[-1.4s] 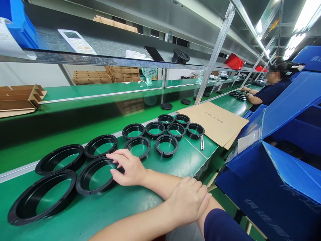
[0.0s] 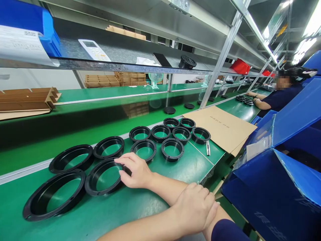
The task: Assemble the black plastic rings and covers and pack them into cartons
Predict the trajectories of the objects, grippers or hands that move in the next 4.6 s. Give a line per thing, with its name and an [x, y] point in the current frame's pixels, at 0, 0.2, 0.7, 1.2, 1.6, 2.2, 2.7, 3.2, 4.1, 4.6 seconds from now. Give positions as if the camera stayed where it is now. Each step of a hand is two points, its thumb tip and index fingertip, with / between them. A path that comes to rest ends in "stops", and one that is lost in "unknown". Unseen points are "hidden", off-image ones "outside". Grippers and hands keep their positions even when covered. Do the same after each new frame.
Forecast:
left hand: [219, 208]/[210, 206] [219, 207]/[210, 205] [219, 208]/[210, 205] [219, 208]/[209, 206] [219, 208]/[210, 206] [219, 209]/[210, 207] [219, 209]/[210, 206] [219, 209]/[210, 207] [217, 211]/[219, 202] [167, 189]/[174, 181]
right hand: [119, 173]/[114, 162] [120, 172]/[115, 162] [119, 173]/[114, 163] [119, 173]/[114, 164] [119, 173]/[113, 165] [119, 173]/[113, 167] [120, 174]/[113, 168] [120, 173]/[112, 168] [124, 167]/[116, 165] unknown

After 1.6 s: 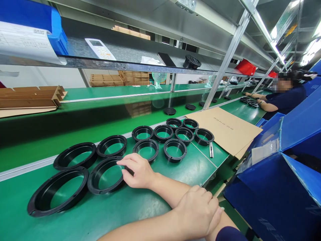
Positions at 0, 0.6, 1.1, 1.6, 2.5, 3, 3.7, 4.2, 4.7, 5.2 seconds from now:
round black louvered cover: [170, 112] [170, 112] [170, 112] [170, 112] [170, 112] [170, 112] [149, 105] [139, 179] [137, 186] [139, 189]
left hand: [223, 213]/[213, 211] [223, 214]/[213, 211] [223, 213]/[213, 210] [223, 214]/[213, 211] [221, 216]/[223, 206] [169, 190]/[176, 182] [168, 181]/[173, 180] [110, 172]/[142, 158] [119, 174]/[140, 164] [120, 174]/[142, 164]
right hand: [122, 172]/[116, 164] [122, 172]/[115, 166] [122, 173]/[115, 167] [122, 172]/[115, 167] [127, 166]/[119, 164] unknown

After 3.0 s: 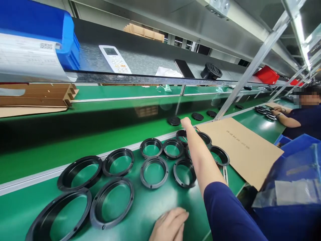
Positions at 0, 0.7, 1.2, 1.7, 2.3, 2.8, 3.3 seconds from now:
round black louvered cover: [174, 121] [162, 118] [149, 217] [146, 220] [147, 225] [145, 226] [149, 205]
left hand: [180, 228]/[189, 219] [179, 217]/[186, 215] [118, 216]/[153, 190] [126, 207]/[149, 191] [128, 206]/[152, 191] [127, 206]/[150, 200] [145, 220]/[159, 214]

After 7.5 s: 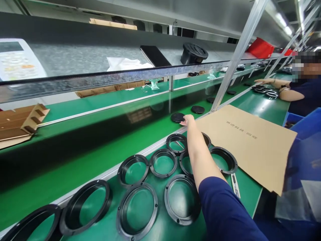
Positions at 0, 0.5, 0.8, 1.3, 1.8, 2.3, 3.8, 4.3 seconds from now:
round black louvered cover: [178, 118] [148, 123] hidden hidden hidden hidden hidden hidden
black plastic flanged ring: [30, 229] [30, 229] [30, 229] [30, 229] [30, 229] [30, 229] outside outside
right hand: [182, 115]/[183, 117] [158, 120]/[162, 123] outside outside outside outside outside outside

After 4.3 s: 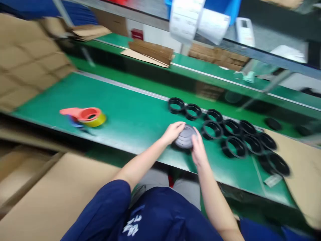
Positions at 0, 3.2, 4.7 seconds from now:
round black louvered cover: [273, 124] [242, 98] [193, 132]
left hand: [187, 125]/[189, 125] [187, 147]/[196, 140] [193, 123]/[200, 120]
right hand: [193, 136]/[194, 129] [254, 101]/[257, 97] [209, 132]/[200, 130]

